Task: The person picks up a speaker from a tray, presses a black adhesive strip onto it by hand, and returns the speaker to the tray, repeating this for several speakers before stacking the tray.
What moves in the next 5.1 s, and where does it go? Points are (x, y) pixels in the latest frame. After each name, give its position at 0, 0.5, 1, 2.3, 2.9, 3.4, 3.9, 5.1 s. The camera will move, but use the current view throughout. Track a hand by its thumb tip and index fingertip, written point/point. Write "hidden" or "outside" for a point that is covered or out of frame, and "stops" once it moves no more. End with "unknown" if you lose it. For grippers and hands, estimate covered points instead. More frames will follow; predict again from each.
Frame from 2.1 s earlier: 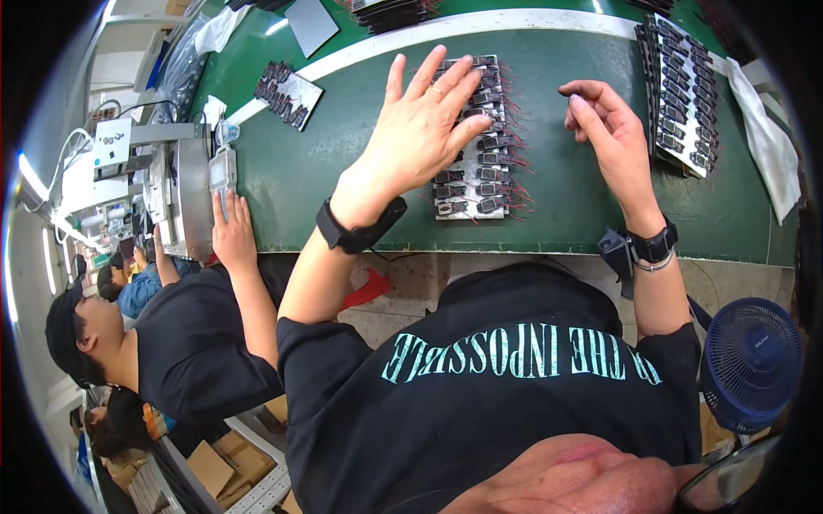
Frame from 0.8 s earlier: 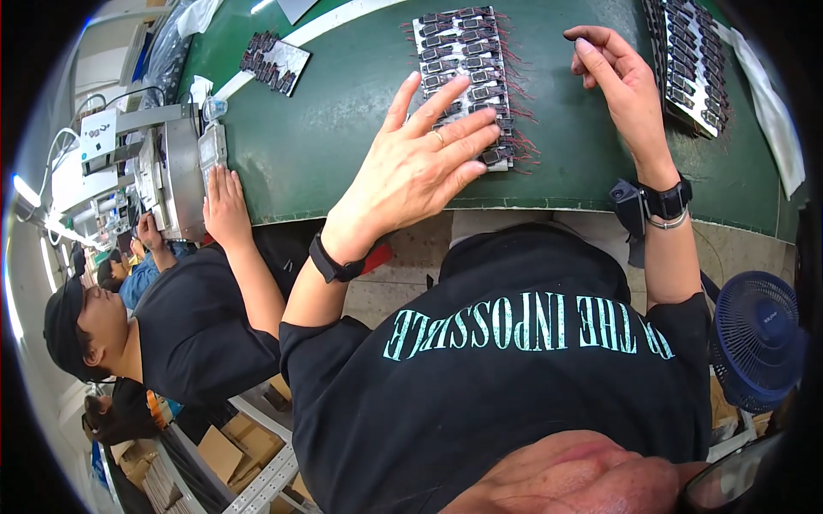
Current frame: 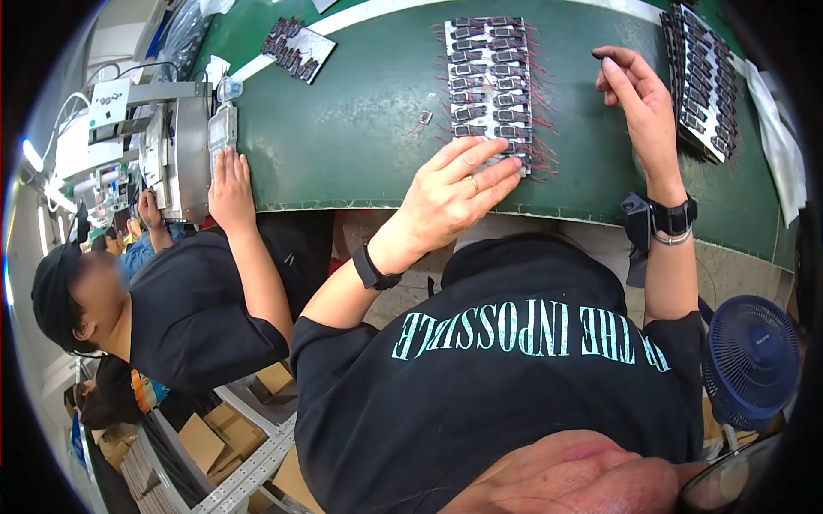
small wired speaker: (602, 58) (588, 69) (552, 83) (621, 61) (594, 26) hidden hidden (579, 40)
left hand: (492, 191)/(513, 175) (447, 132)/(418, 93) (439, 64)/(433, 50) (427, 124)/(418, 109) (423, 87)/(419, 85) (664, 183)/(664, 204) (691, 202)/(675, 217) (315, 126)/(315, 130)
right hand: (605, 65)/(591, 54) (592, 72)/(576, 66) (556, 83)/(543, 78) (625, 68)/(606, 51) (599, 31)/(584, 13) unknown

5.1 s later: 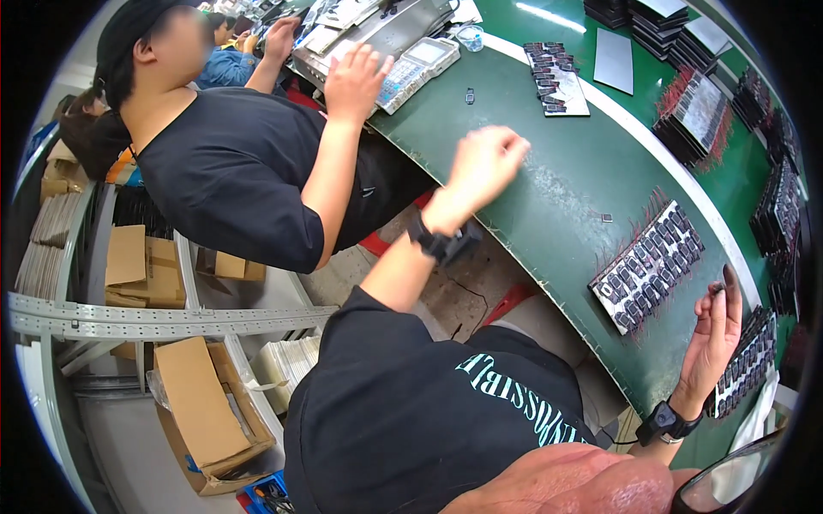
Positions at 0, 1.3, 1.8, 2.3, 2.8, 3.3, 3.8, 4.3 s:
small wired speaker: (716, 288) (706, 275) (690, 275) (688, 280) (684, 287) (611, 235) (563, 230) (567, 223)
black plastic speaker housing: (469, 95) (708, 268) (697, 271) (694, 277) (688, 284) (616, 235) (566, 231) (567, 224)
left hand: (526, 147)/(517, 146) (688, 270)/(699, 258) (680, 274)/(691, 261) (680, 280)/(690, 270) (677, 281)/(684, 274) (602, 237)/(606, 228) (550, 226)/(553, 215) (606, 281)/(622, 245)
right hand: (724, 297)/(728, 269) (707, 286)/(712, 278) (694, 286)/(697, 280) (692, 289)/(694, 280) (681, 294)/(689, 281) (713, 254)/(710, 241) (700, 234)/(700, 230) (678, 335)/(683, 312)

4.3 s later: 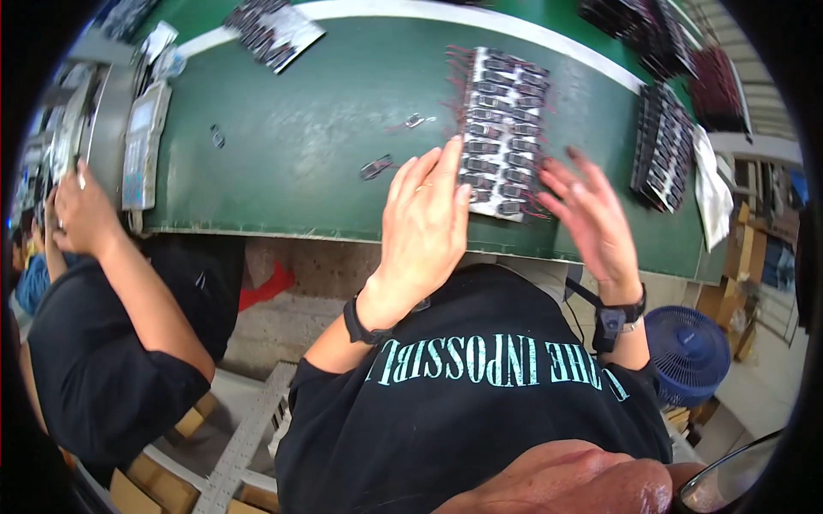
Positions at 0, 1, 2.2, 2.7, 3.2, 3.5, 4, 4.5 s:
metal tray full of assembled speakers: (503, 132) (514, 136) (582, 151) (690, 168) (676, 153) stops
left hand: (464, 189)/(454, 141) (446, 177)/(429, 130) (545, 221)/(544, 199) (668, 191)/(662, 189) (653, 176)/(633, 171) (675, 128)/(645, 112) (659, 67)/(629, 58) (659, 158)/(646, 115)
right hand: (584, 182)/(569, 149) (558, 187)/(554, 150) (609, 196)/(607, 147) (708, 189)/(705, 167) (688, 166)/(691, 149) (709, 163)/(703, 149) (701, 110)/(673, 92) (676, 213)/(680, 205)

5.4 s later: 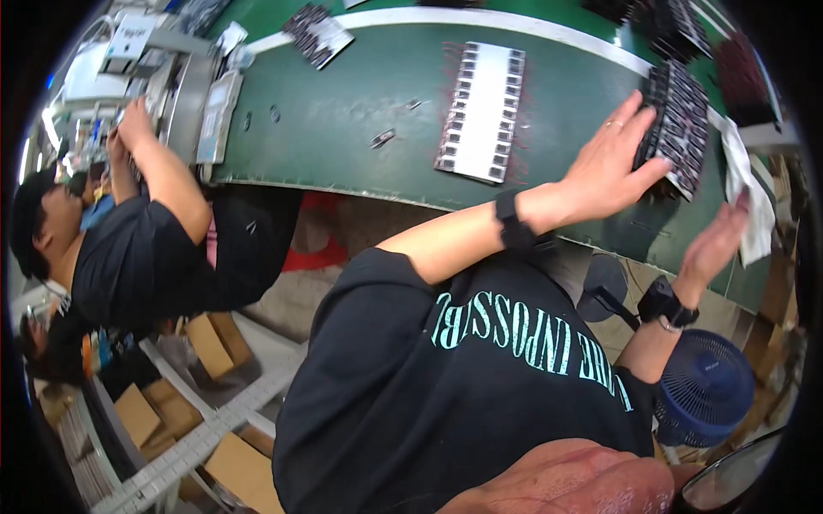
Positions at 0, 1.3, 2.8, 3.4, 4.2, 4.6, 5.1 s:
black plastic speaker housing: (275, 114) (275, 114) (490, 57) (513, 66) (513, 78) (514, 79) (510, 70)
small wired speaker: hidden (545, 60) (542, 64) (524, 74) (519, 84) (519, 85) (515, 77)
left hand: (661, 163)/(645, 115) (429, 104)/(422, 106) (463, 66)/(471, 52) (507, 79)/(514, 65) (511, 91)/(518, 75) unknown
right hand: (744, 222)/(747, 195) (549, 60)/(550, 55) (553, 65)/(544, 57) (536, 73)/(533, 68) (530, 85)/(527, 81) (528, 85)/(525, 78) (528, 78)/(528, 75)

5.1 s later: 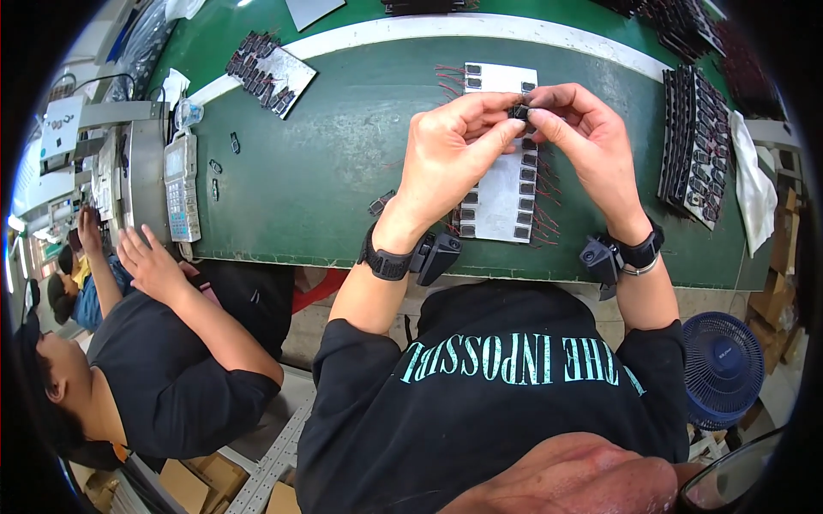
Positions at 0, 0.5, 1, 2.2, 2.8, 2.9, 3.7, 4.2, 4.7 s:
black plastic speaker housing: (517, 113) (526, 123) (521, 124) (516, 127) (517, 126) (517, 125) (491, 62) (514, 56) (521, 72)
small wired speaker: (519, 113) (527, 123) (521, 124) (517, 127) (518, 126) (518, 125) (486, 63) (510, 56) (518, 72)
small wired speaker: hidden hidden hidden hidden hidden hidden (534, 98) (526, 90) (581, 65)
left hand: (513, 127)/(514, 99) (519, 134)/(524, 107) (511, 120)/(516, 108) (510, 114)/(506, 95) (509, 121)/(504, 126) (508, 120)/(501, 122) (476, 79)/(471, 74) (500, 53)/(493, 44) (502, 64)/(495, 48)
right hand: (537, 116)/(534, 107) (539, 124)/(533, 104) (533, 124)/(523, 101) (529, 123)/(520, 90) (528, 121)/(519, 87) (523, 123)/(516, 89) (556, 98)/(545, 77) (541, 86)/(541, 72) (589, 69)/(575, 55)

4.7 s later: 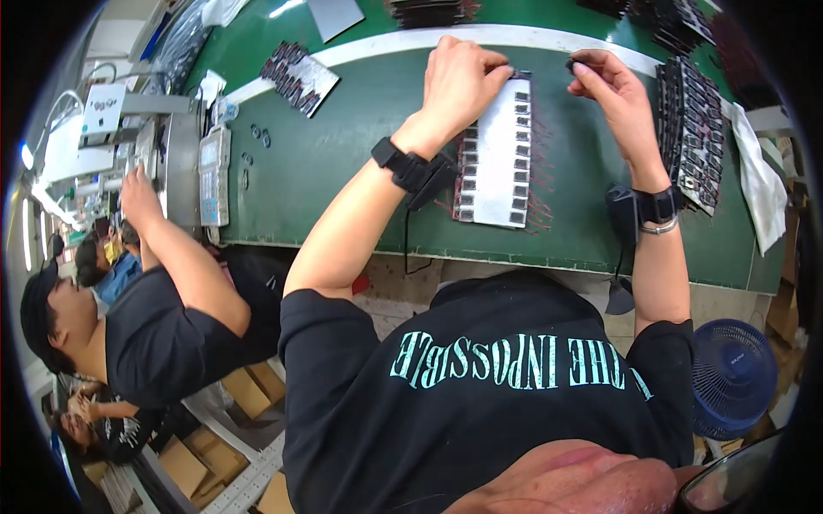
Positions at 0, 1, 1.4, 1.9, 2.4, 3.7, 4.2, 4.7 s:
black plastic speaker housing: (266, 137) (266, 137) (289, 117) (370, 105) (514, 109) (501, 137) (498, 61) (510, 70)
small wired speaker: (572, 66) (577, 75) (571, 81) (541, 113) (521, 111) (500, 138) (494, 62) (506, 71)
small wired speaker: hidden hidden hidden (525, 95) (525, 95) (525, 95) (527, 98) (561, 75)
left hand: (502, 68)/(496, 55) (301, 134)/(298, 141) (296, 123)/(290, 123) (510, 123)/(526, 101) (511, 124)/(510, 99) (488, 128)/(488, 126) (480, 62)/(479, 58) (499, 82)/(493, 76)
right hand: (579, 68)/(568, 57) (583, 79)/(572, 66) (573, 85)/(564, 73) (552, 108)/(539, 105) (537, 114)/(533, 103) (531, 133)/(523, 118) (537, 101)/(535, 86) (575, 80)/(568, 67)

